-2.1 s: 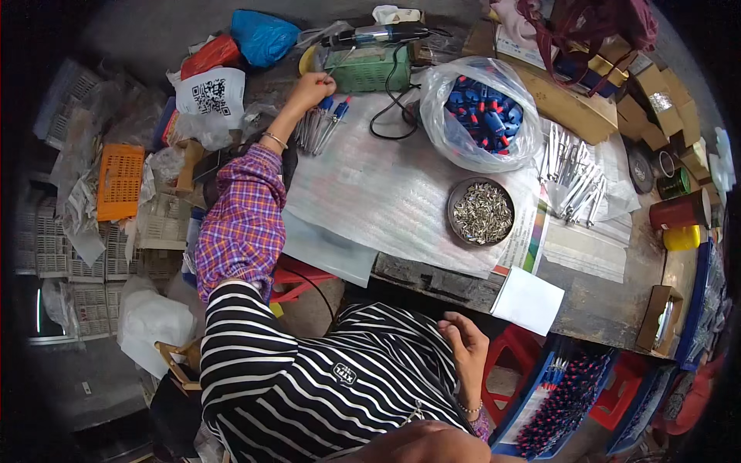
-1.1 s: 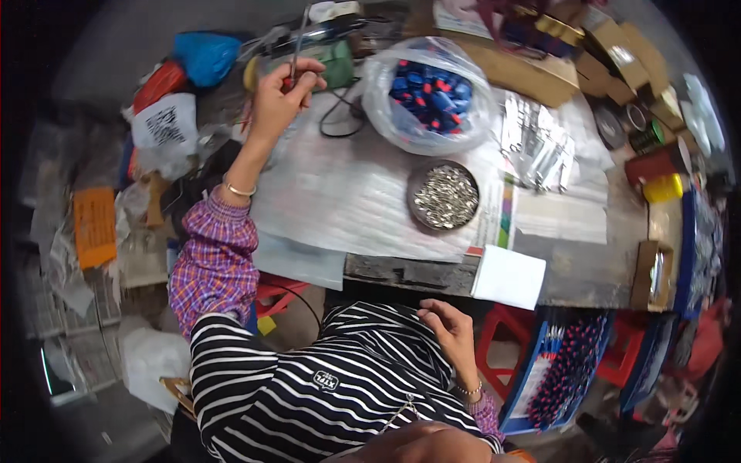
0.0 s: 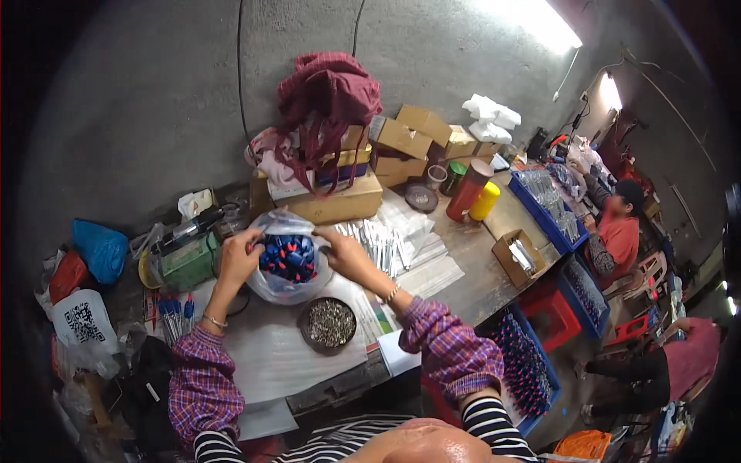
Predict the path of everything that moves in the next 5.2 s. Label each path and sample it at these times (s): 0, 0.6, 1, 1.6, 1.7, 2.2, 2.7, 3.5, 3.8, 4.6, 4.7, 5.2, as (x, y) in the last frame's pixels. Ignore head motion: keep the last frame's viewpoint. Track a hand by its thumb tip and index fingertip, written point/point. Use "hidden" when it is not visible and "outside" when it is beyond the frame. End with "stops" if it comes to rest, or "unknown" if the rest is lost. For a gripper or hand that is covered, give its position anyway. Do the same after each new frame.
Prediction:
thin metal file with red handle: (266, 236) (238, 237) (268, 293) (257, 250) (250, 240) (266, 221) (258, 199) (255, 290) (271, 296) (281, 314) (287, 317) (298, 335)
left hand: (260, 247)/(259, 234) (236, 255)/(235, 243) (257, 300)/(263, 291) (252, 256)/(253, 243) (250, 250)/(252, 237) (260, 237)/(259, 220) (263, 218)/(261, 220) (256, 287)/(266, 274) (262, 301)/(267, 291) (261, 314)/(271, 305) (267, 314)/(278, 305) (287, 331)/(295, 322)
right hand: (324, 252)/(318, 234) (338, 252)/(331, 242) (335, 279)/(321, 276) (333, 246)/(323, 233) (335, 248)/(327, 235) (315, 230)/(317, 216) (317, 218)/(315, 222) (324, 280)/(317, 273) (327, 290)/(321, 282) (326, 291)/(321, 282) (333, 292)/(326, 281) (409, 238)/(408, 235)

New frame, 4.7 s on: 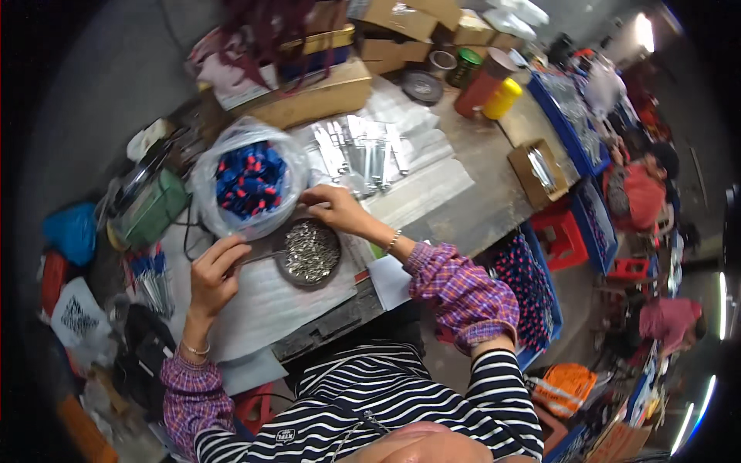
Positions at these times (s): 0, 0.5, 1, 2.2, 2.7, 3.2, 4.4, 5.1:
thin metal file with red handle: (255, 259) (269, 279) (282, 281) (293, 286) (298, 286) (300, 287) (352, 113) (351, 107)
silver metal drawing compass body: hidden (394, 149) (393, 153) (395, 159) (394, 164) (403, 174) (433, 189) (440, 215)
left hand: (233, 259)/(241, 247) (258, 275)/(264, 265) (269, 283)/(276, 271) (282, 290)/(290, 280) (284, 291)/(293, 281) (284, 293)/(295, 281) (342, 133)/(346, 119) (345, 126)/(350, 120)
right hand: (310, 211)/(301, 199) (402, 137)/(400, 133) (387, 140)/(391, 124) (404, 140)/(402, 140) (393, 159)/(407, 142) (405, 166)/(400, 151) (448, 165)/(434, 164) (448, 200)/(437, 195)

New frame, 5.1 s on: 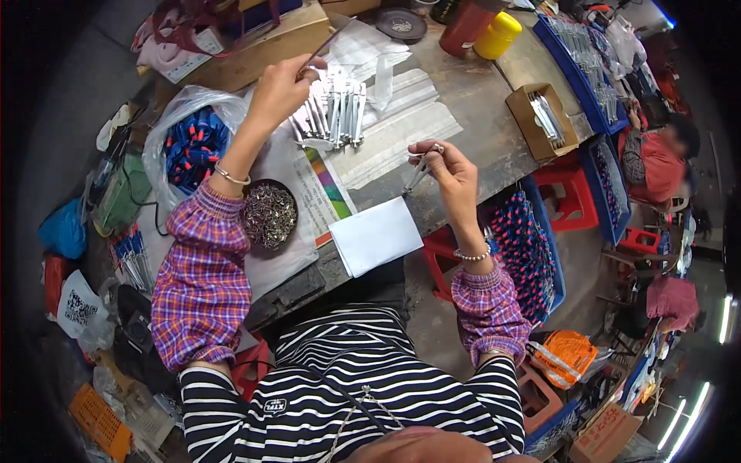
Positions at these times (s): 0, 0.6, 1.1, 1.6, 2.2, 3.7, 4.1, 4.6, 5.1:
thin metal file with red handle: (317, 51) (357, 133) (373, 111) (368, 67) (347, 49) (322, 186) (343, 207) (339, 212) (338, 212)
silver metal drawing compass body: hidden hidden hidden hidden hidden (376, 218) (358, 246) (348, 254) (347, 257)
left hand: (311, 72)/(319, 65) (334, 150)/(344, 142) (347, 124)/(357, 114) (362, 85)/(352, 68) (344, 79)/(338, 79) (339, 227)/(338, 217) (348, 242)/(347, 234) (347, 252)/(350, 234) (344, 255)/(353, 233)
right hand: (432, 152)/(421, 145) (427, 158)/(430, 142) (425, 163)/(427, 150) (424, 172)/(426, 158) (427, 165)/(435, 141) (411, 214)/(397, 205) (379, 232)/(376, 223) (365, 235)/(365, 222) (364, 239)/(364, 231)

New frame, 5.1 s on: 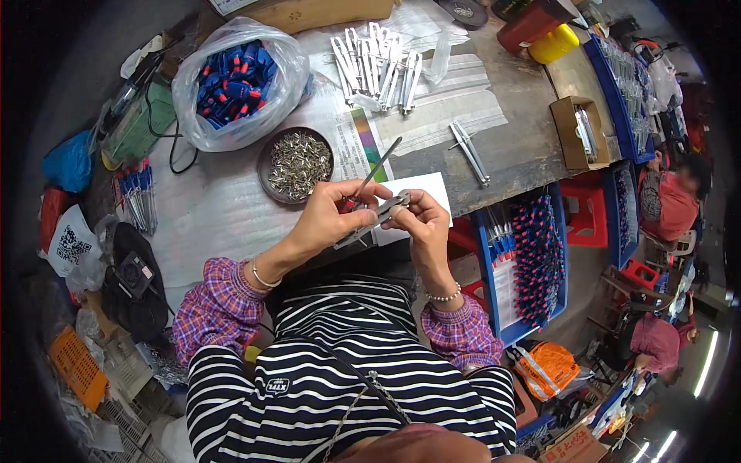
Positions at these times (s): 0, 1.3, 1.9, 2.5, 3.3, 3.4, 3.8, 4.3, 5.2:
thin metal file with red handle: (373, 174) (370, 194) (376, 180) (376, 199) (372, 201) (372, 200) (364, 199) (366, 196) (365, 203)
silver metal drawing compass body: (373, 222) (389, 215) (372, 227) (392, 213) (388, 218) (388, 218) (390, 216) (392, 215) (388, 223)
left hand: (371, 219)/(384, 198) (369, 234)/(369, 221) (376, 225)/(382, 205) (369, 231)/(365, 222) (369, 243)/(365, 230) (368, 243)/(365, 229) (368, 238)/(361, 230) (369, 243)/(367, 227) (372, 246)/(364, 233)
right hand: (395, 206)/(394, 198) (410, 205)/(410, 195) (393, 212)/(393, 200) (411, 201)/(414, 193) (409, 206)/(412, 196) (409, 206)/(412, 196) (411, 204)/(414, 192) (413, 202)/(416, 190) (408, 206)/(411, 193)

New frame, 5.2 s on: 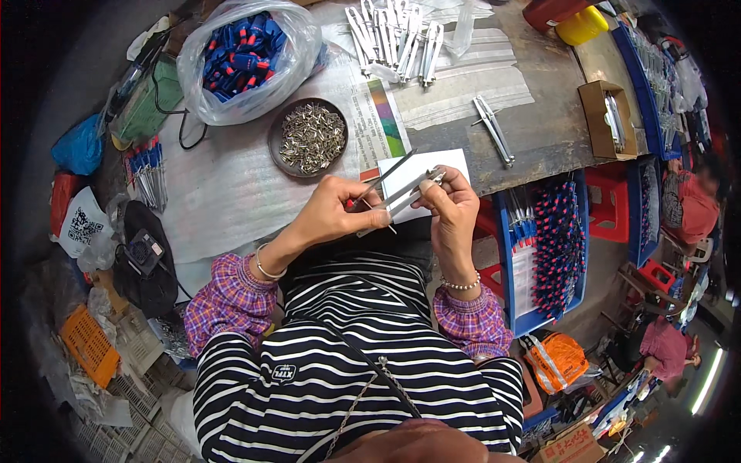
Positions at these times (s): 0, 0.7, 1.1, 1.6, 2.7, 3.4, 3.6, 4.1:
thin metal file with red handle: (381, 178) (384, 175) (389, 172) (391, 184) (405, 214) (388, 175) (388, 174) (402, 173)
silver metal drawing compass body: (404, 200) (393, 212) (391, 219) (396, 212) (386, 219) (393, 223) (398, 223) (415, 219)
left hand: (387, 224)/(379, 211) (386, 209)/(388, 198) (397, 217)/(408, 199) (395, 218)/(409, 200) (394, 228)/(421, 214) (399, 227)/(413, 211) (397, 225)/(411, 211) (406, 228)/(409, 212)
right hand: (427, 184)/(430, 170) (419, 198)/(420, 189) (421, 192)/(421, 180) (419, 210)/(423, 204) (431, 220)/(421, 229) (433, 213)/(424, 211) (431, 217)/(427, 207) (434, 218)/(436, 211)

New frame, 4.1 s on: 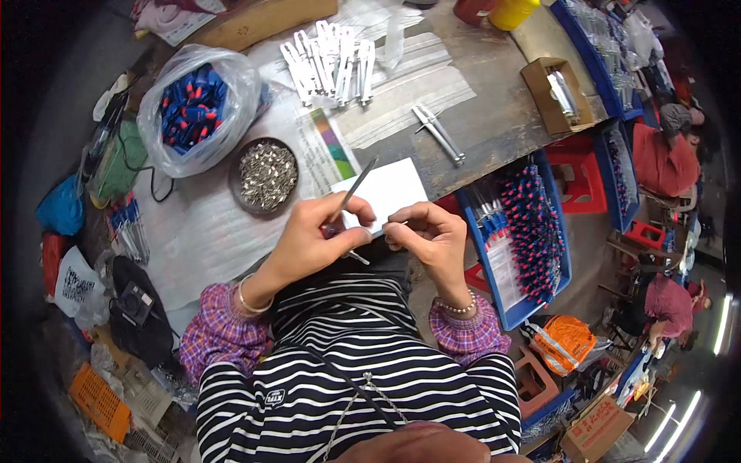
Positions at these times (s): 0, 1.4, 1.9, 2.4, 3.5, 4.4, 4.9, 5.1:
thin metal file with red handle: (351, 193) (289, 193) (282, 208) (303, 165) (330, 172) stops
silver metal drawing compass body: (370, 235) (349, 218) (345, 218) (348, 220) stops
left hand: (364, 245)/(364, 230) (333, 213)/(329, 208) (332, 214)/(321, 196) (344, 202)/(338, 176) (353, 214)/(343, 209) (351, 214)/(346, 208) (350, 219)/(344, 207) (353, 221)/(348, 205)
right hand: (388, 230)/(389, 223) (359, 238)/(357, 216) (351, 243)/(349, 226) (348, 247)/(339, 232) (347, 250)/(338, 237) (354, 250)/(344, 234) stops

